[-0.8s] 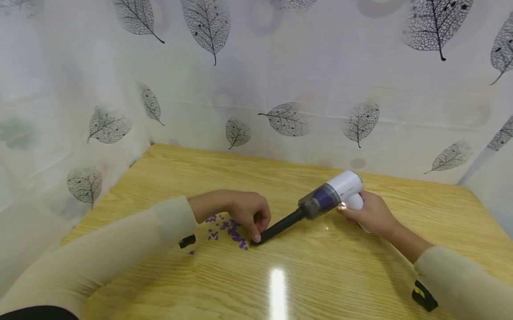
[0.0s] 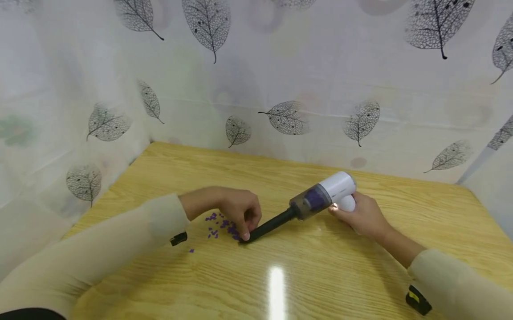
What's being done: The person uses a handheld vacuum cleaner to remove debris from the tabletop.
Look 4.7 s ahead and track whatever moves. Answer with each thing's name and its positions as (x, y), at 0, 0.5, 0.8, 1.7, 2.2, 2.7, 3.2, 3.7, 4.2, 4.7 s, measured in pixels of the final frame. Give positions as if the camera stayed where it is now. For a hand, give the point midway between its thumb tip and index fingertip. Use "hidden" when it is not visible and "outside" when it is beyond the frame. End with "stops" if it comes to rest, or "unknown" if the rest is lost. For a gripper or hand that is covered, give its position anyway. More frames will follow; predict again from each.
white handheld vacuum cleaner with black nozzle: (313, 201) (307, 199) (304, 197) (307, 190) (311, 189) (307, 188) (301, 187) (294, 187) (290, 188) (289, 184)
left hand: (247, 236) (241, 233) (239, 230) (241, 216) (247, 213) (244, 213) (238, 214) (232, 215) (227, 218) (226, 210)
right hand: (335, 206) (331, 205) (327, 204) (330, 200) (335, 197) (332, 196) (325, 195) (319, 195) (314, 195) (313, 193)

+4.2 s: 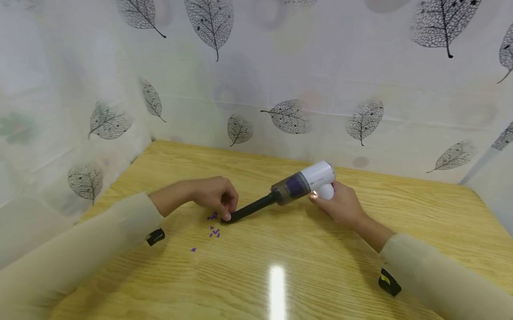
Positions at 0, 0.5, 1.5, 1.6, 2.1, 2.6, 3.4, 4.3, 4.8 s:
white handheld vacuum cleaner with black nozzle: (292, 188) (291, 184) (280, 182) (279, 183) (279, 186) (278, 190) (266, 199) (303, 181) (326, 170)
left hand: (229, 217) (228, 209) (217, 212) (217, 214) (217, 221) (214, 228) (200, 240) (236, 199) (262, 168)
right hand: (316, 195) (315, 192) (303, 190) (303, 190) (303, 192) (301, 195) (291, 202) (323, 196) (342, 190)

